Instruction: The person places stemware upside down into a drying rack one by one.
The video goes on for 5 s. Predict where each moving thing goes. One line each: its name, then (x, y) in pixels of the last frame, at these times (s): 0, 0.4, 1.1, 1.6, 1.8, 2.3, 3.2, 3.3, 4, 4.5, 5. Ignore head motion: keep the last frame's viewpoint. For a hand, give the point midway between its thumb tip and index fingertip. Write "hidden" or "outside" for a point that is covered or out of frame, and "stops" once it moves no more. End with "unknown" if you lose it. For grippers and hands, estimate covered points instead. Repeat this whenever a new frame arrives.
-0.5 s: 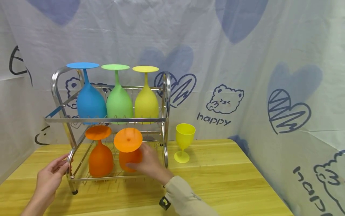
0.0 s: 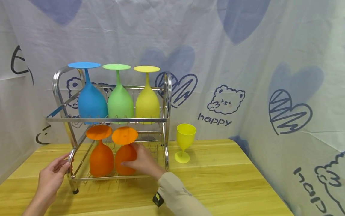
left hand: (74, 155) (74, 155) (74, 155) (73, 155) (73, 155) (74, 155) (71, 151) (71, 151) (95, 151) (110, 156) (117, 158)
right hand: (124, 151) (123, 148) (123, 146) (123, 147) (125, 146) (131, 145) (181, 136) (185, 134) (190, 134) (186, 137) (189, 139)

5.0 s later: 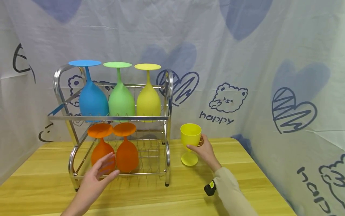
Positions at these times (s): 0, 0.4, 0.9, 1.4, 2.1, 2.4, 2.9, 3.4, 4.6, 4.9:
yellow plastic goblet: (190, 143) (193, 144) (189, 150) (184, 157) (181, 166) (180, 169) (181, 169) (180, 155) (183, 156) (182, 153)
left hand: (118, 156) (120, 154) (131, 153) (145, 155) (164, 158) (168, 161) (169, 163) (159, 154) (156, 155) (132, 161)
right hand: (191, 137) (192, 139) (188, 147) (182, 154) (176, 164) (175, 166) (175, 167) (185, 163) (182, 153) (180, 152)

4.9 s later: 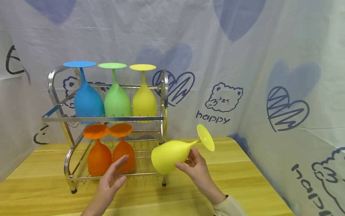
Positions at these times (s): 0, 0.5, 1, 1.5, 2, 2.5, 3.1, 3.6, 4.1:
yellow plastic goblet: (178, 153) (174, 150) (166, 151) (161, 151) (148, 151) (142, 151) (141, 148) (144, 146) (146, 146)
left hand: (128, 161) (75, 154) (72, 150) (76, 153) stops
right hand: (176, 151) (172, 149) (166, 150) (160, 149) (148, 148) (143, 149) (143, 149) (146, 147) (147, 146)

